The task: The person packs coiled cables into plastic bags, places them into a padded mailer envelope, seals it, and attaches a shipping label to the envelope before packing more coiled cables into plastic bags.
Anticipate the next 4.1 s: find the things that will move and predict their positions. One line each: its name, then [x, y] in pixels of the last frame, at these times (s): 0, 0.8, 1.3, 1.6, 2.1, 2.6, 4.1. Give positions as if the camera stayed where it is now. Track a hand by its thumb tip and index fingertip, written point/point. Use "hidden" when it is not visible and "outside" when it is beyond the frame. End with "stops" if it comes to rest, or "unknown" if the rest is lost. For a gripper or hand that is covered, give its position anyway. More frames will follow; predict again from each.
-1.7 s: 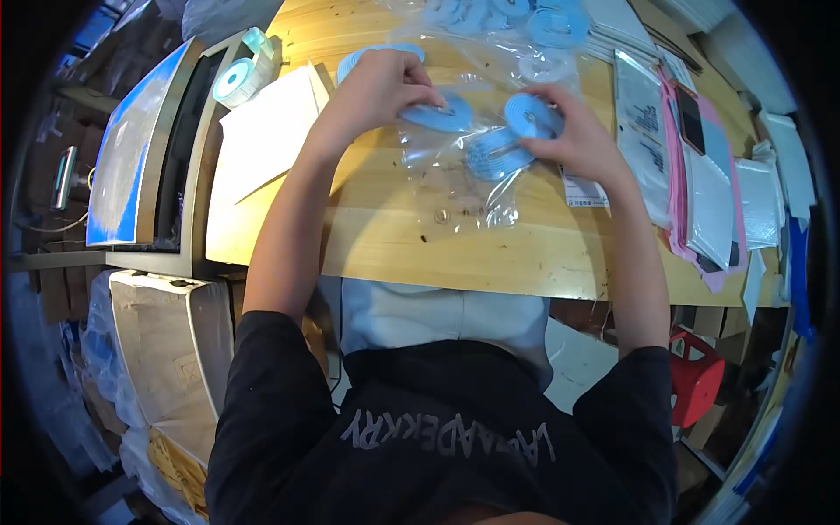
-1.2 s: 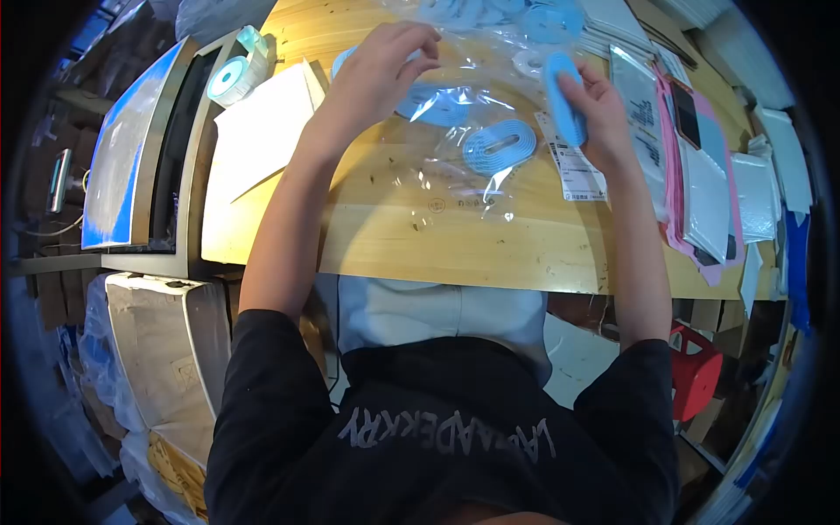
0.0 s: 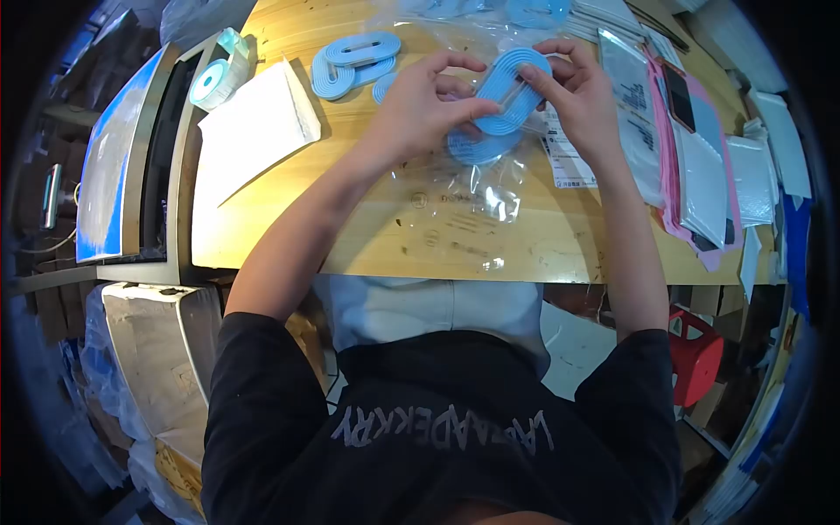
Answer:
light blue coiled cable: [512, 91] [477, 141] [488, 130] [498, 140] [505, 150] [510, 147] [472, 161]
clear plastic bag: [466, 186] [470, 166] [480, 151] [481, 153] [487, 155] [484, 155] [468, 158]
left hand: [492, 110]/[483, 84] [464, 90]/[462, 85] [452, 50]/[448, 52] [472, 74]/[464, 88] [480, 80]/[476, 89] [477, 83]/[474, 88] [370, 21]/[378, 23]
right hand: [524, 75]/[533, 50] [516, 92]/[506, 82] [525, 95]/[505, 89] [526, 77]/[509, 85] [523, 80]/[511, 89] [514, 85]/[506, 86] [598, 46]/[592, 43]

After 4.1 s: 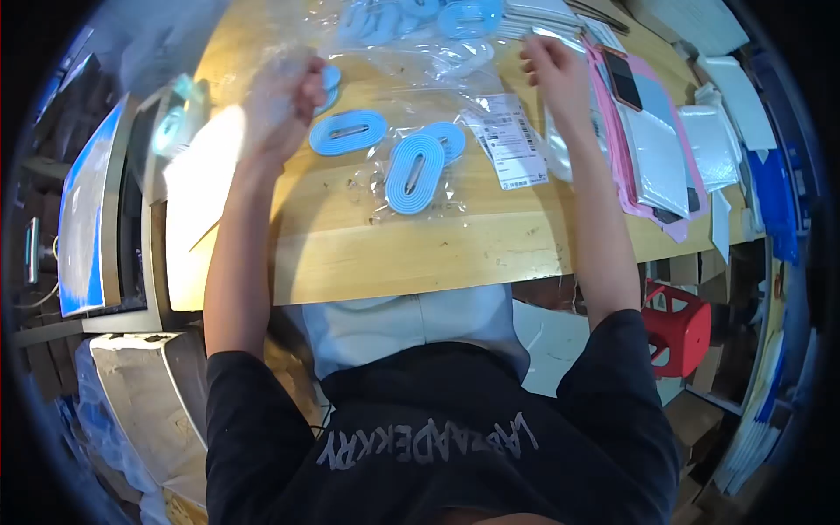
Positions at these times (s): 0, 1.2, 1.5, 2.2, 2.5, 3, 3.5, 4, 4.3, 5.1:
light blue coiled cable: [348, 131] [358, 99] [377, 102] [408, 83] [395, 86] [405, 82] [408, 72] [385, 116] [374, 171] [366, 154]
clear plastic bag: [559, 125] [410, 219] [402, 225] [411, 213] [397, 209] [391, 198] [393, 194] [388, 193] [361, 202] [370, 161]
left hand: [305, 59]/[312, 60] [385, 157]/[372, 155] [392, 161]/[393, 154] [387, 143]/[374, 140] [385, 133]/[378, 124] [385, 106]/[362, 67] [405, 107]/[399, 94] [403, 111]/[402, 111] [400, 96]/[404, 101] [366, 70]/[373, 86]
right hand: [526, 45]/[521, 43] [383, 109]/[393, 78] [394, 124]/[407, 79] [427, 75]/[425, 70] [430, 65]/[420, 64] [437, 59]/[425, 61] [439, 59]/[431, 57] [419, 87]/[419, 66] [418, 128]/[416, 117] [422, 86]/[421, 96]

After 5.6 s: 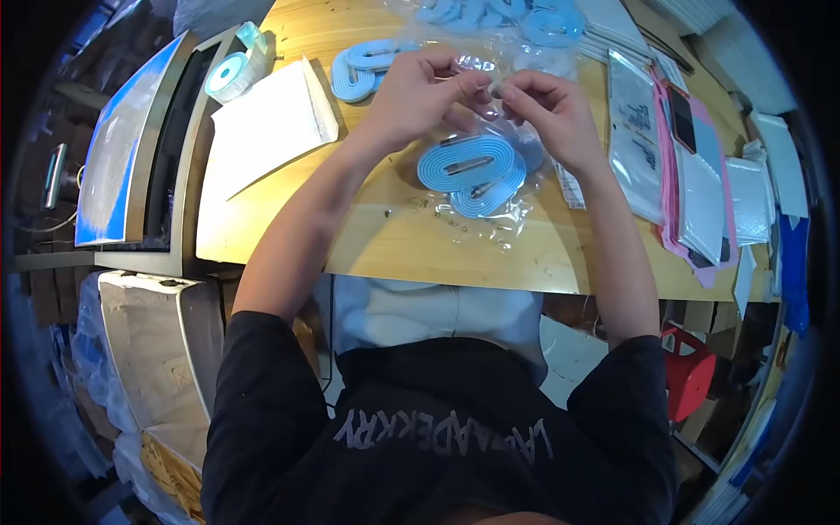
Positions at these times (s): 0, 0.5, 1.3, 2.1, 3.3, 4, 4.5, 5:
light blue coiled cable: [466, 164] [483, 171] [469, 212] stops
light blue coiled cable: [379, 54] [379, 54] [379, 54] [404, 11] [525, 107] [545, 75] [540, 74] [531, 80]
clear plastic bag: [470, 164] [488, 160] [472, 208] stops
clear plastic bag: hidden hidden [628, 132] [466, 134] [496, 169] [508, 201] [504, 203] [470, 179]
left hand: [485, 77]/[484, 86] [486, 79]/[482, 88] [488, 131]/[492, 92] [426, 37]/outside [473, 120]/[467, 117] [501, 138]/[487, 134] [495, 135]/[493, 118] [501, 110]/[493, 79]
right hand: [505, 94]/[500, 98] [524, 89]/[515, 91] [641, 103]/[644, 109] [495, 128]/[485, 105] [548, 90]/[527, 78] [571, 67]/[558, 53] [564, 67]/[552, 59] [546, 69]/[542, 65]

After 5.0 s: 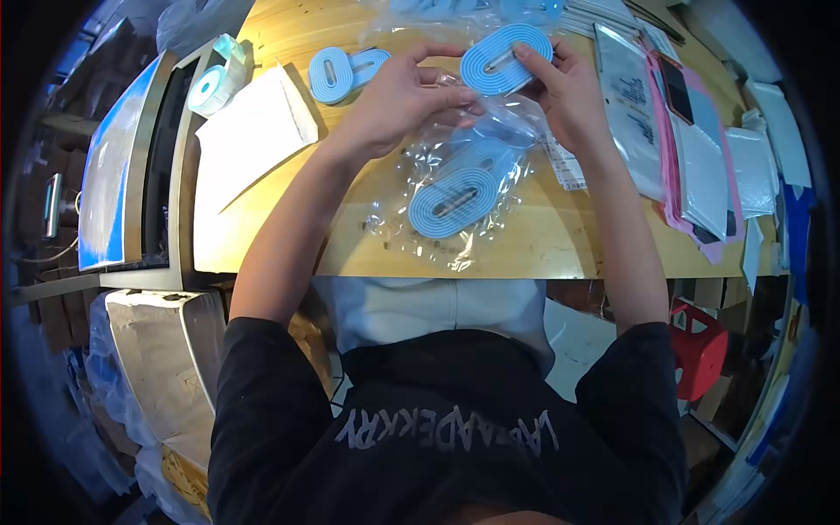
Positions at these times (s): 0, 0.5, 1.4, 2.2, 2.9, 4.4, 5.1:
light blue coiled cable: [507, 59] [512, 62] [436, 150] [440, 136] [436, 152] [476, 238] [476, 238]
light blue coiled cable: [331, 75] [331, 75] [331, 75] [331, 75] [331, 75] [331, 75] [332, 24]
clear plastic bag: [453, 168] [436, 167] [465, 149] [469, 118] [455, 133] [467, 216] [467, 216]
clear plastic bag: hidden hidden hidden hidden hidden [622, 101] [431, 108]
left hand: [476, 93]/[467, 63] [460, 88]/[447, 58] [449, 57]/[452, 67] [430, 42]/[430, 50] [457, 83]/[455, 86] [334, 17]/[324, 5] [322, 7]/[313, 2]
right hand: [521, 47]/[519, 43] [526, 47]/[523, 29] [478, 117]/[478, 101] [495, 74]/[498, 80] [487, 86]/[483, 90] [630, 75]/[638, 77] [459, 142]/[450, 115]

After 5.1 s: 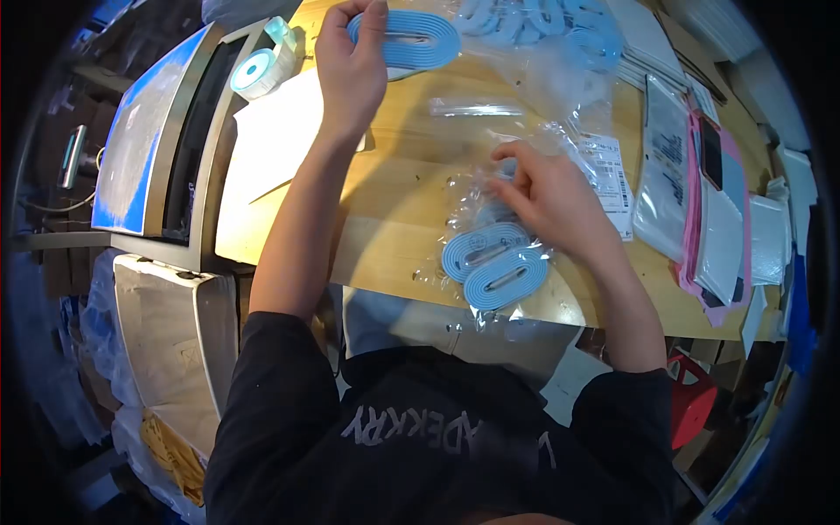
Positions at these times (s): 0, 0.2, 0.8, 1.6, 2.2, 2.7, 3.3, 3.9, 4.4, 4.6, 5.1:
light blue coiled cable: [404, 39] [514, 128] [547, 125] [525, 163] [593, 110] [567, 133] [549, 126] [518, 191] [518, 207] [519, 197] [525, 189]
clear plastic bag: [488, 147] [495, 186] [465, 185] [493, 195] [497, 208] [486, 209] [506, 202] [511, 206] [513, 203] [515, 202] [523, 191]
left hand: [396, 18]/[385, 9] [495, 69]/[489, 62] [476, 111]/[472, 109] [503, 123]/[491, 119] [506, 149]/[509, 119] [525, 150]/[524, 112] [547, 159]/[547, 144] [538, 146]/[534, 120] [535, 119]/[536, 112] [522, 107]/[516, 113] [517, 99]/[506, 111]
right hand: [508, 185]/[503, 156] [516, 148]/[515, 135] [572, 114]/[558, 113] [542, 148]/[528, 138] [625, 105]/[610, 92] [577, 116]/[578, 105] [577, 113]/[583, 99] [546, 176]/[538, 148] [555, 163]/[553, 159] [562, 141]/[559, 140] [574, 133]/[572, 135]

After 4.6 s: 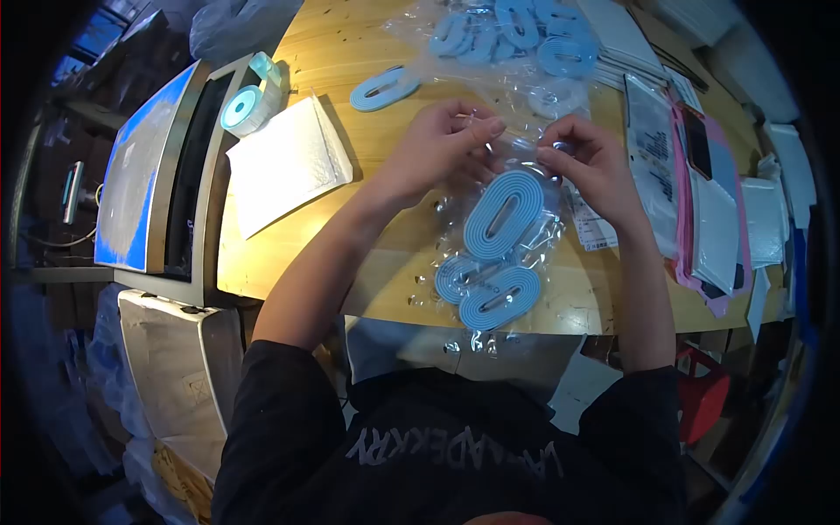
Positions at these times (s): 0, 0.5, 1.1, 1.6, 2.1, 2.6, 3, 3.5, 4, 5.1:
light blue coiled cable: [503, 215] [506, 208] [496, 232] [505, 231] [535, 211] stops
light blue coiled cable: [385, 88] [385, 88] [385, 88] [385, 88] [385, 88] [385, 88] [385, 88] [389, 81] [525, 172] [546, 175]
clear plastic bag: [499, 220] [505, 209] [501, 226] [509, 224] [527, 207] stops
clear plastic bag: hidden hidden hidden hidden [647, 167] [646, 158] [647, 157] [492, 178] [493, 204] [488, 207]
left hand: [498, 127]/[494, 133] [491, 119]/[482, 133] [513, 149]/[508, 151] [503, 136]/[500, 147] [496, 140]/[494, 114] [477, 119]/[473, 94] [439, 93]/[434, 69] [393, 90]/[370, 65] [494, 147]/[493, 97] [488, 150]/[474, 148]
right hand: [540, 155]/[537, 155] [552, 146]/[550, 148] [531, 159]/[530, 158] [547, 156]/[546, 160] [710, 164]/[719, 171] [653, 139]/[666, 145] [675, 134]/[680, 136] [521, 251]/[492, 185] [541, 159]/[530, 139] [557, 152]/[551, 153]

